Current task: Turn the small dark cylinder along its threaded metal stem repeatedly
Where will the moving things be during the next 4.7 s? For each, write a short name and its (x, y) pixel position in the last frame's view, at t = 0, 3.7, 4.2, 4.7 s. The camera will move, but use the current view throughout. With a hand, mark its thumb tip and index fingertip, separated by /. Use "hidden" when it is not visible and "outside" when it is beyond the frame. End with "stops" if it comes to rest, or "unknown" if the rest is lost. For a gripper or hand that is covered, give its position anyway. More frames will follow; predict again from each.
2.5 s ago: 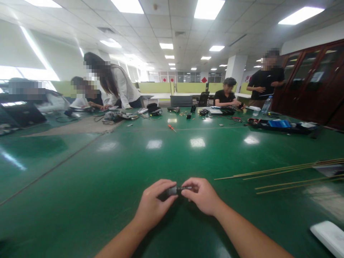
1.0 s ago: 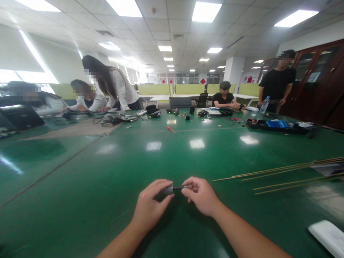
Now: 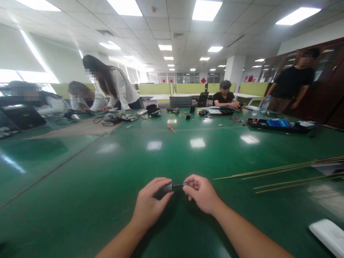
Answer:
small dark cylinder with threaded metal stem: (171, 187) outside (74, 242) (107, 206)
right hand: (183, 188)/(185, 186) (184, 202)/(176, 203) (183, 203)/(176, 201) (184, 200)/(178, 197)

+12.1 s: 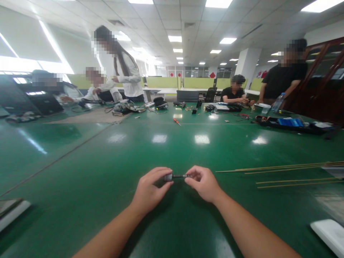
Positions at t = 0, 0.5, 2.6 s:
small dark cylinder with threaded metal stem: (171, 177) (171, 176) (40, 242)
left hand: (171, 181)/(172, 174) (169, 180)/(172, 172) (124, 212)/(124, 200)
right hand: (186, 180)/(187, 178) (186, 179)/(187, 178) (191, 170)/(191, 188)

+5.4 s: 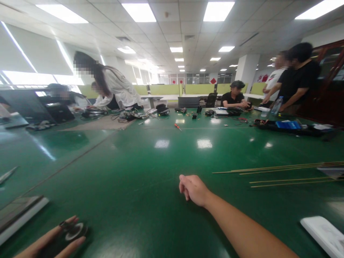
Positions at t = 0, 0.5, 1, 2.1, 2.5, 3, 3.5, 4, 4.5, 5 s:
small dark cylinder with threaded metal stem: hidden (135, 176) (178, 183) stops
right hand: (180, 175)/(181, 194) (184, 171)/(184, 185) (185, 188)/(181, 175) (184, 187)/(181, 184) (183, 186)/(182, 184) stops

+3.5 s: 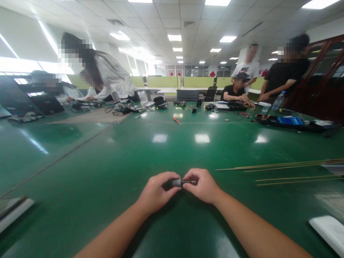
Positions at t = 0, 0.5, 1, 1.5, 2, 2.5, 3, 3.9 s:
left hand: (177, 187)/(179, 179) (177, 187)/(179, 179) (177, 187)/(179, 179) (177, 186)/(178, 179) (176, 186)/(177, 178) (176, 186)/(177, 178) (175, 184)/(176, 176) (174, 183)/(174, 174)

